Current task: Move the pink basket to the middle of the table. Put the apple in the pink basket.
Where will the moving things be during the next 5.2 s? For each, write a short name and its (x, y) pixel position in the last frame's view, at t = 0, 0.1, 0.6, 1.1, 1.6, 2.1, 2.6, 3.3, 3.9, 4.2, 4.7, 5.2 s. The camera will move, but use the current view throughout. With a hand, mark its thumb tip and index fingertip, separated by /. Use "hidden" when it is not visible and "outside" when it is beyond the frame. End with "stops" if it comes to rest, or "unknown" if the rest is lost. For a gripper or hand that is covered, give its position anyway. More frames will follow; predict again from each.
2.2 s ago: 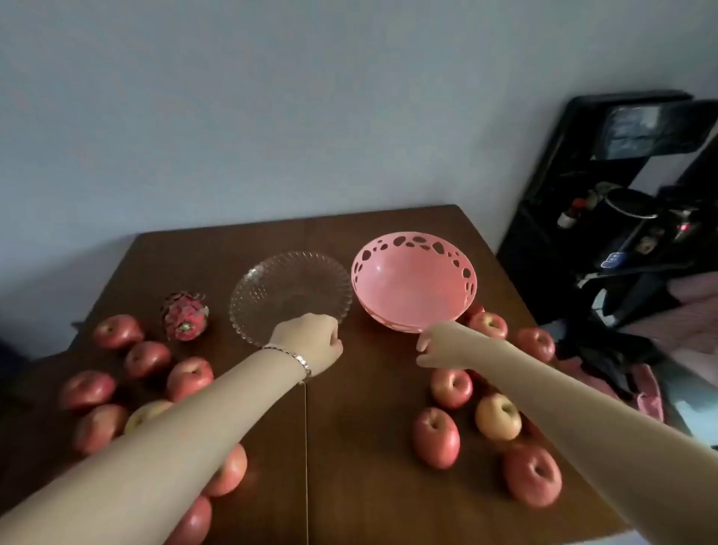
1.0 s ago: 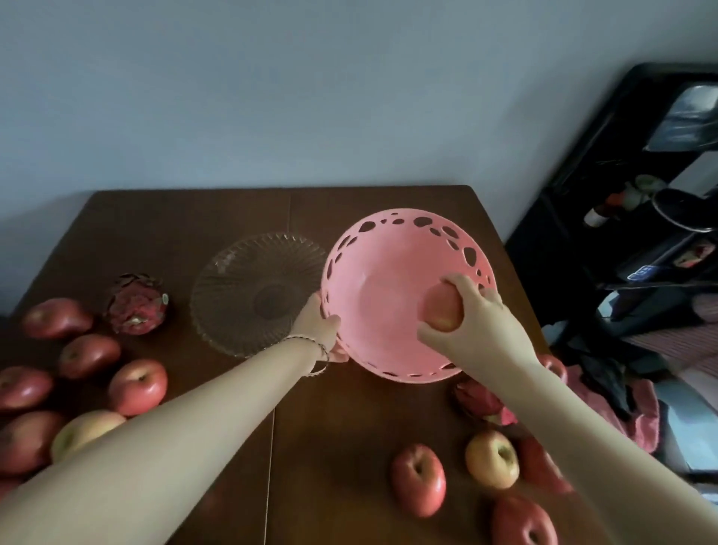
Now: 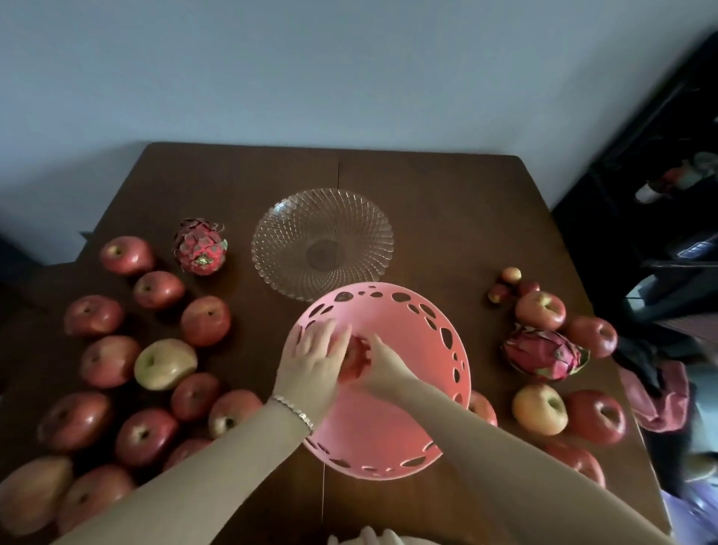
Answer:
red apple: (481, 409) (481, 409) (468, 428) (424, 335) (389, 344) (389, 346) (405, 350) (394, 348) stops
yellow apple: (540, 409) (540, 409) (540, 409) (540, 409) (540, 409) (540, 409) (535, 408) (479, 412) (378, 401) (361, 417) (360, 402) (360, 402)
dark red apple: (595, 416) (595, 416) (595, 416) (595, 416) (595, 416) (595, 416) (595, 416) (592, 397) (504, 377) (394, 400) stops
left hand: (329, 386)/(343, 331) (352, 373)/(368, 342) (353, 367)/(366, 338) (358, 366)/(368, 334) (355, 366)/(366, 325) (360, 376)/(362, 330) (420, 373)/(428, 336) (488, 413)/(485, 389) (394, 402)/(377, 367) (379, 418)/(345, 387) (371, 426)/(348, 380) (371, 431)/(346, 385)
right hand: (340, 379)/(354, 338) (364, 373)/(370, 333) (456, 458)/(448, 395) (419, 373)/(415, 303) (379, 368)/(394, 319) (388, 372)/(397, 322) (525, 421)/(526, 389) (567, 417)/(575, 365) (493, 412)/(503, 342) (401, 430)/(406, 366) (399, 425)/(401, 374) (396, 432)/(404, 376)

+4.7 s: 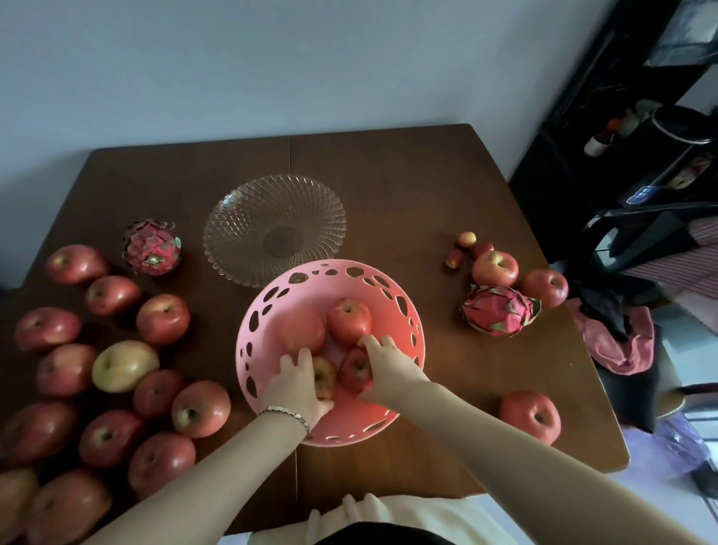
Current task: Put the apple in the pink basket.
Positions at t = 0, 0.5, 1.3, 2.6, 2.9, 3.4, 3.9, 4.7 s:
red apple: (530, 417) (530, 417) (524, 418) (323, 288) (322, 286) stops
red-yellow apple: (495, 270) (495, 270) (495, 270) (495, 270) (495, 270) (495, 270) (482, 258) (355, 295)
left hand: (333, 399)/(308, 358) (334, 403)/(306, 363) (332, 392)/(306, 361) (336, 341)/(314, 287) (333, 308)/(314, 284) (334, 300)/(324, 262) (334, 303)/(315, 268) (334, 300)/(318, 265)
right hand: (359, 394)/(359, 345) (357, 400)/(363, 347) (507, 446)/(507, 400) (358, 321)/(356, 307) (347, 326)/(343, 304) (423, 268)/(420, 251) (466, 274)/(492, 245) (351, 327)/(340, 274)

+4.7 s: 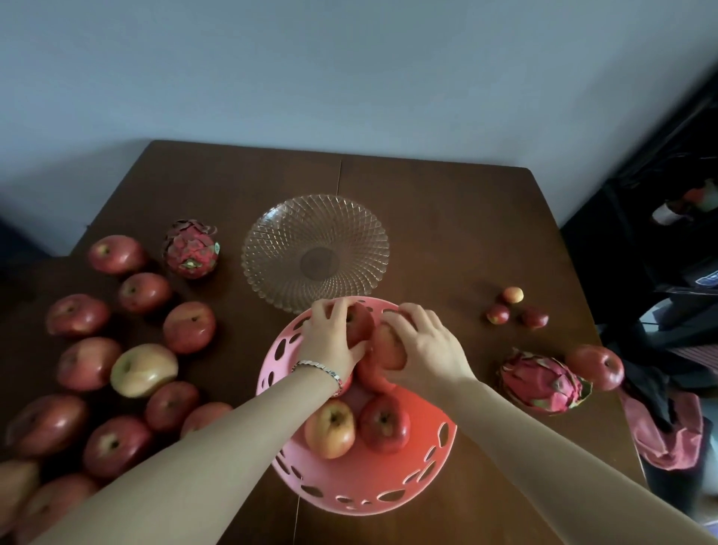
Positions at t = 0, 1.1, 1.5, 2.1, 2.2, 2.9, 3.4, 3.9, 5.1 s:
red apple: (355, 324) (339, 325) stops
red-yellow apple: (389, 344) (407, 336) (405, 335) stops
red apple: (596, 367) (596, 367) (587, 356) (434, 383) (426, 386) (419, 385) (430, 383) stops
red-yellow apple: (205, 419) (205, 419) (205, 419) (205, 419) (205, 419) (205, 419) (205, 419) (209, 434) (299, 354)
red apple: (159, 477) (159, 477) (159, 477) (159, 477) (159, 477) (159, 477) (159, 477) (165, 492) (298, 417)
left hand: (365, 343)/(355, 302) (416, 349)/(404, 307) (398, 389)/(387, 340) (412, 356)/(404, 308) (411, 354)/(404, 305) (377, 395)/(391, 347) (277, 393)/(287, 375) (179, 483)/(180, 442) (301, 445)/(290, 379)
right hand: (381, 378)/(378, 318) (522, 331)/(520, 305) (562, 363)/(603, 341) (416, 417)/(434, 353) (410, 420)/(426, 356) (401, 419)/(431, 355) (340, 414)/(330, 387) (209, 463)/(203, 408) (308, 383)/(285, 319)

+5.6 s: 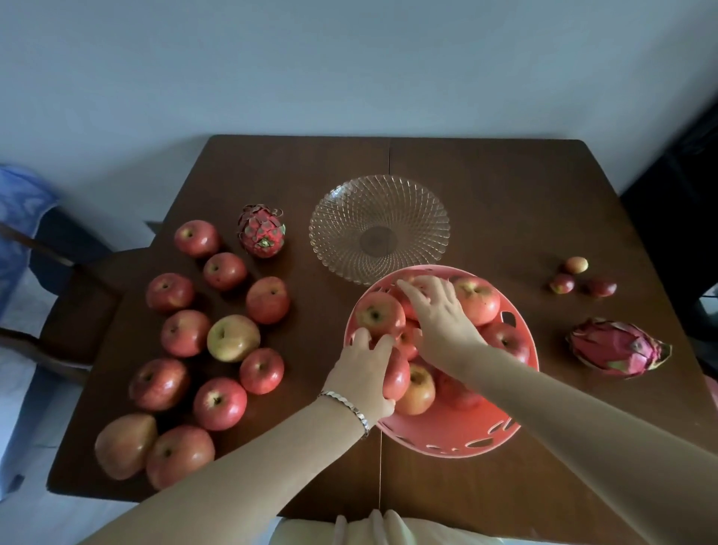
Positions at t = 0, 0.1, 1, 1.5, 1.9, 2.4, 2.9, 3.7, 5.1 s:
red apple: (261, 371) (261, 371) (261, 371) (257, 367) (263, 353) (440, 393) (465, 381) (509, 361) (474, 413)
red apple: (220, 403) (220, 403) (220, 403) (228, 398) (237, 391) (347, 341) (419, 396) (427, 419) (425, 424)
left hand: (390, 397)/(394, 335) (390, 398)/(394, 332) (283, 367)/(283, 324) (237, 414)/(222, 374) (249, 406)/(239, 359) (368, 369)/(353, 305) (441, 432)/(424, 339) (435, 447)/(430, 398) (493, 424)/(495, 372)
right hand: (412, 323)/(399, 277) (415, 351)/(410, 303) (373, 409)/(392, 351) (237, 387)/(278, 342) (234, 381)/(264, 333) (413, 426)/(430, 368) (444, 382)/(430, 385) (517, 346)/(493, 351) (550, 362)/(547, 329)

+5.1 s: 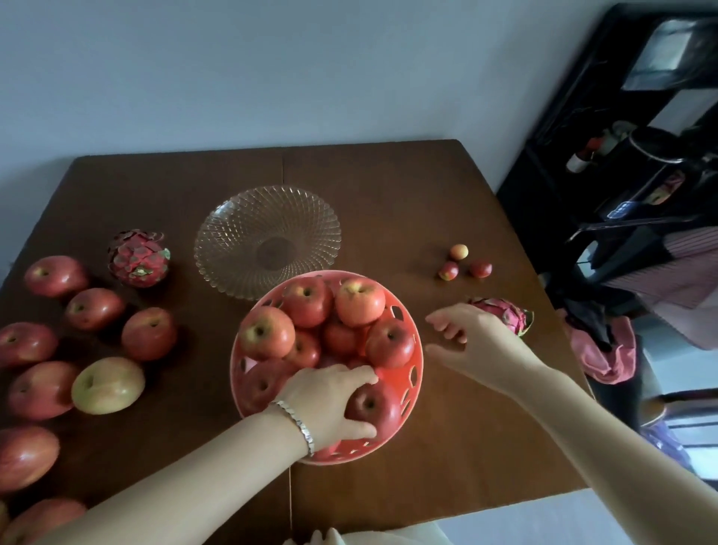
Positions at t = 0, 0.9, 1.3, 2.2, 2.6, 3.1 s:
dragon fruit: (501, 316) (326, 307) (310, 351) hidden hidden (356, 324)
small red-green plum: (448, 271) (448, 271) (448, 271) (448, 271) (453, 276) (426, 252)
small dark red plum: (480, 270) (480, 270) (480, 270) (477, 266) (501, 246) (481, 255)
left hand: (378, 419)/(381, 366) (289, 368)/(271, 319) (283, 363)/(272, 319) (432, 268)/(447, 254) (445, 270)/(452, 267) (441, 270)/(436, 243)
right hand: (423, 349)/(421, 318) (305, 351)/(308, 270) (301, 385)/(295, 311) (471, 270)/(467, 259) (487, 235)/(488, 248) (459, 248)/(468, 270)

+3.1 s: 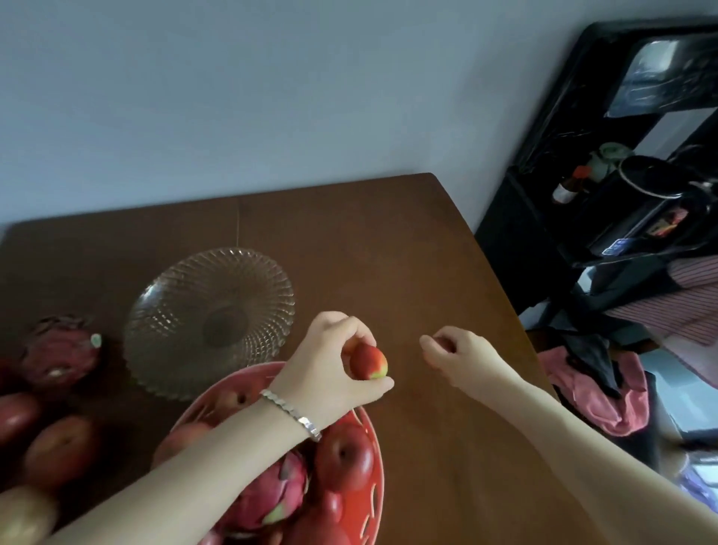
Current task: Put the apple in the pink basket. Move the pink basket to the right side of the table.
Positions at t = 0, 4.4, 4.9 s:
small red-green plum: (368, 362) (374, 231) (374, 231)
small dark red plum: (445, 344) (403, 244) (403, 244)
right hand: (418, 336)/(431, 362) (340, 375)/(329, 374) (250, 495)/(241, 501)

